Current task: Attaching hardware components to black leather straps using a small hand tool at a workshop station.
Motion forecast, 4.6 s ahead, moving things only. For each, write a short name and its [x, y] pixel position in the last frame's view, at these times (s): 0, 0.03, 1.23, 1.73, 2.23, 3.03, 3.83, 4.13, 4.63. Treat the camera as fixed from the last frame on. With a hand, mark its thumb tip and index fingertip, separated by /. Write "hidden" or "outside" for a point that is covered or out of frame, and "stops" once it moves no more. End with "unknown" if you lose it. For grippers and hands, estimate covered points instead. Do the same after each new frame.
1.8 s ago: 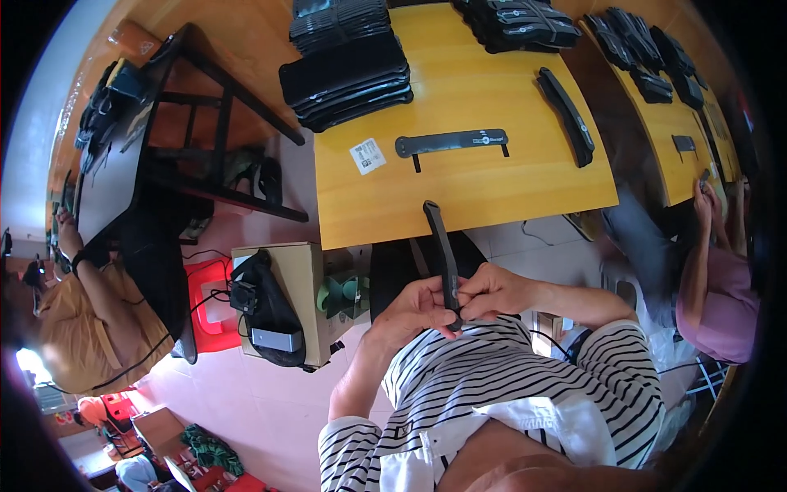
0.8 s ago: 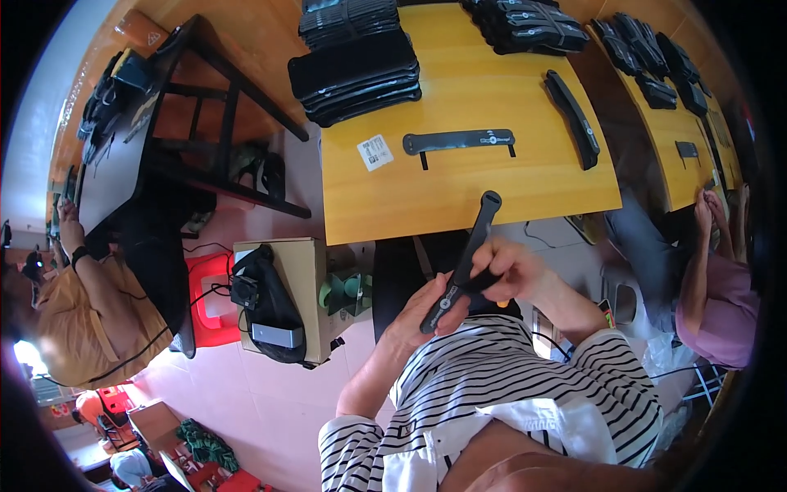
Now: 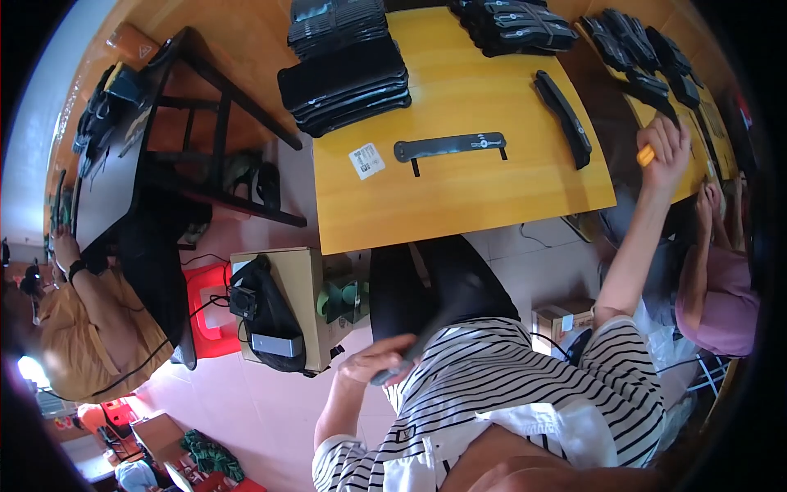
small stack of black logo straps: [424, 336] [415, 318] [351, 195] stops
black strap with white logo: [649, 98] [652, 101] [451, 231] [444, 222] [456, 182] [451, 155] stops
small yellow-handled screwdriver: [649, 150] [646, 154] [537, 263] [526, 221] [542, 178] [522, 147] stops
left hand: [398, 361]/[423, 360] [385, 351]/[413, 352] [438, 243]/[461, 226] [417, 220]/[430, 205] [391, 187]/[393, 179] [398, 154]/[396, 155] stops
right hand: [675, 120]/[674, 138] [677, 119]/[676, 139] [520, 233]/[513, 226] [501, 228]/[497, 224] [514, 181]/[518, 184] [505, 150]/[510, 154] stops

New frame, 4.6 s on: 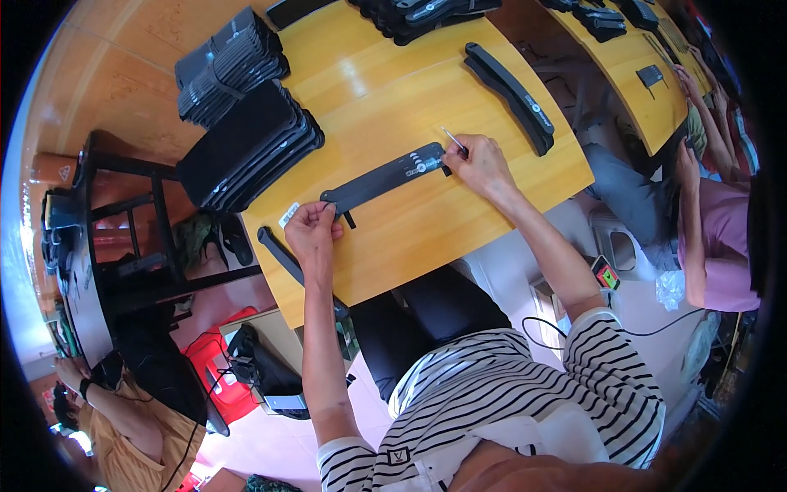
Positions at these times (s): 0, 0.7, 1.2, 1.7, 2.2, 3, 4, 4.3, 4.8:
small stack of black logo straps: [295, 268] [295, 268] [295, 268] [295, 268] [295, 268] [310, 284] [312, 313] stops
small yellow-handled screwdriver: [461, 149] [456, 149] [455, 147] [459, 146] [435, 178] [405, 286] [396, 312] [397, 313] [400, 321]
left hand: [330, 203]/[330, 205] [330, 204]/[329, 206] [331, 203]/[327, 208] [335, 208]/[317, 194] [420, 219]/[386, 173] [330, 287]/[318, 282] [347, 309]/[349, 296] stops
right hand: [447, 158]/[454, 161] [447, 156]/[451, 156] [448, 153]/[454, 155] [452, 152]/[445, 146] [442, 178]/[425, 162] [396, 289]/[382, 279] [403, 314]/[379, 299] [407, 318]/[379, 300] [414, 324]/[375, 309]

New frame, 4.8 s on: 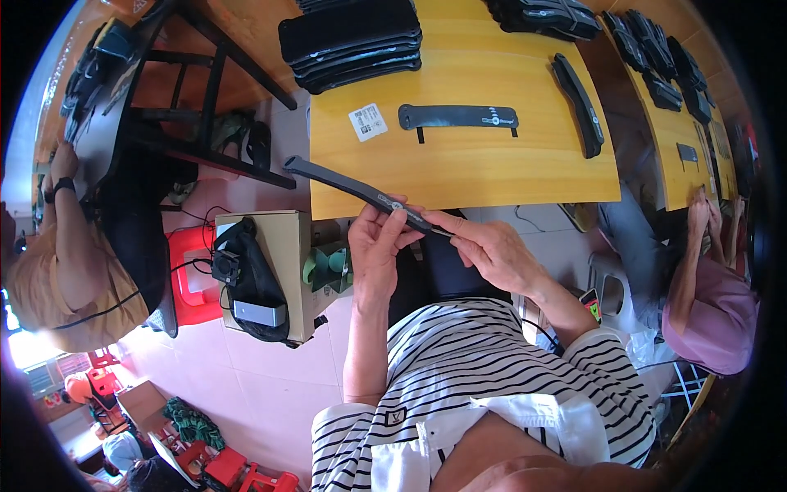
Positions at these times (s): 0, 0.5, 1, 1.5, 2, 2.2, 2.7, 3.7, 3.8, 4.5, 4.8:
small stack of black logo straps: [362, 191] [363, 194] [364, 191] [370, 189] [362, 190] [350, 202] [354, 195] [357, 256] [355, 257] [394, 196] [393, 199]
left hand: [397, 209]/[401, 196] [415, 217]/[411, 201] [416, 215]/[410, 203] [418, 215]/[415, 206] [424, 210]/[412, 200] [423, 211]/[408, 201] [422, 213]/[411, 202] [428, 214]/[415, 203] [428, 213]/[414, 201] [411, 215]/[424, 214] [407, 219]/[417, 228]
right hand: [456, 244]/[430, 210] [456, 248]/[429, 214] [457, 246]/[429, 218] [461, 247]/[432, 221] [458, 240]/[433, 213] [454, 235]/[432, 208] [458, 238]/[434, 208] [445, 230]/[429, 202] [443, 230]/[428, 201] [454, 244]/[430, 227] [444, 239]/[417, 219]

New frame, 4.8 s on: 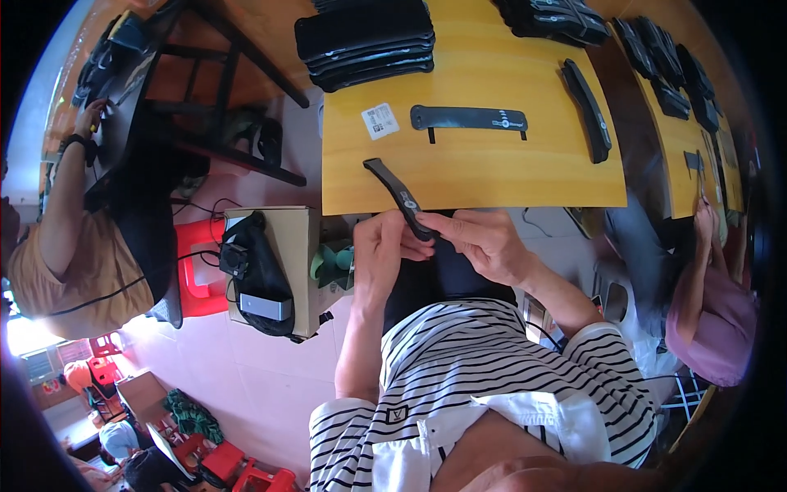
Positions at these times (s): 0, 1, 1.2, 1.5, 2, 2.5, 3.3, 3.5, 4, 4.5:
small stack of black logo straps: [401, 194] [393, 191] [426, 205] [430, 234] [450, 226] [339, 174] [355, 154] stops
black strap with white logo: hidden hidden hidden hidden [548, 122] [594, 74] [503, 176] [462, 211] [471, 195] [467, 146]
small yellow-handled screwdriver: [448, 237] [455, 226] [457, 246] [526, 181] [594, 105] [650, 103] [606, 205] [551, 233] [552, 200] [547, 146]
left hand: [414, 215]/[425, 224] [396, 229]/[395, 246] [413, 258]/[403, 272] [427, 256]/[426, 277] [370, 291]/[373, 306] [309, 247]/[329, 262] [414, 224]/[448, 240] [415, 197]/[447, 194] [425, 187]/[440, 177] [412, 142]/[411, 138]
right hand: [450, 236]/[424, 215] [424, 240]/[411, 221] [422, 265]/[431, 247] [446, 236]/[450, 255] [596, 61]/[606, 85] [657, 54]/[662, 81] [585, 188]/[578, 174] [542, 231]/[529, 222] [529, 200]/[520, 198] [523, 146]/[524, 154]

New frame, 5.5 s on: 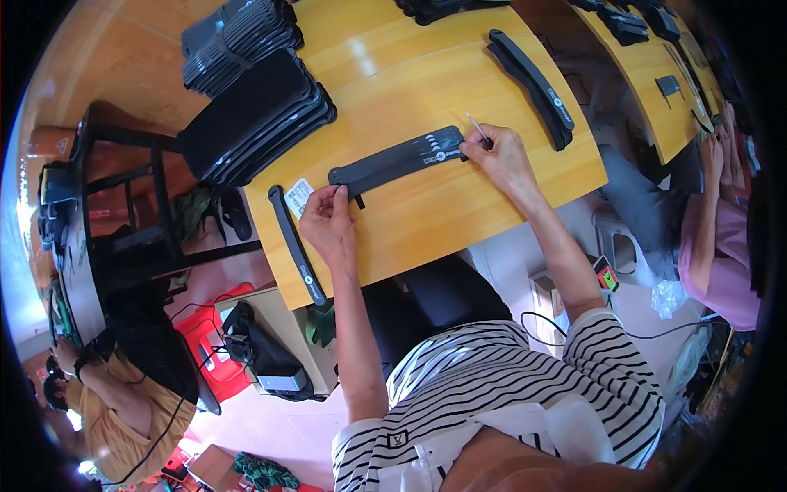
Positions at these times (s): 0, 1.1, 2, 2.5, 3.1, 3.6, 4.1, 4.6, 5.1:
small stack of black logo straps: [295, 247] [295, 247] [295, 247] [295, 247] [295, 247] [292, 236] [321, 277] [321, 297] [326, 296]
small yellow-handled screwdriver: [484, 140] [484, 138] [481, 138] [480, 135] [482, 129] [474, 211] [417, 319] [412, 291] [408, 319]
left hand: [342, 187]/[341, 190] [343, 185]/[342, 188] [342, 184]/[340, 190] [342, 185]/[339, 188] [336, 184]/[329, 184] [322, 258]/[300, 258] [355, 278]/[350, 270] [337, 298]/[351, 282] [344, 302]/[357, 283]
right hand: [464, 146]/[472, 149] [466, 145]/[474, 150] [464, 143]/[472, 148] [462, 142]/[472, 146] [468, 134]/[474, 137] [450, 211]/[451, 212] [381, 305]/[379, 292] [414, 295]/[396, 288] [417, 321]/[381, 306]

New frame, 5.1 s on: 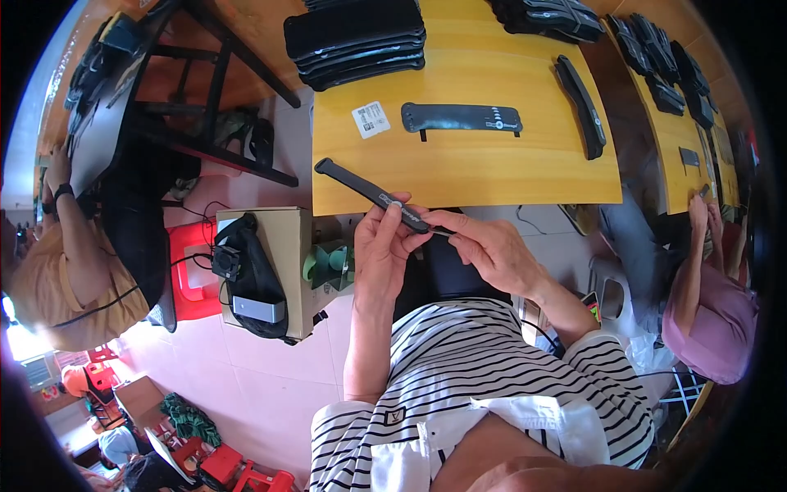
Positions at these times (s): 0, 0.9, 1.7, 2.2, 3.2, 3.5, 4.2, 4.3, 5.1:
small stack of black logo straps: [373, 193] [360, 195] [365, 200] [370, 195] [379, 195] [357, 195] [365, 189] stops
small yellow-handled screwdriver: [450, 235] [450, 238] [446, 240] [444, 245] [439, 244] [436, 232] [427, 238] [427, 235] [424, 231]
left hand: [389, 205]/[405, 194] [400, 209]/[406, 198] [410, 216]/[411, 205] [410, 222]/[415, 215] [405, 226]/[416, 212] [409, 219]/[408, 202] [402, 218]/[409, 207] [403, 212]/[408, 208] [409, 227]/[404, 236]
right hand: [455, 243]/[430, 211] [457, 240]/[430, 214] [448, 243]/[424, 218] [455, 241]/[422, 231] [454, 243]/[419, 224] [442, 240]/[420, 215] [431, 240]/[411, 217] [429, 233]/[410, 209] [423, 234]/[403, 216]

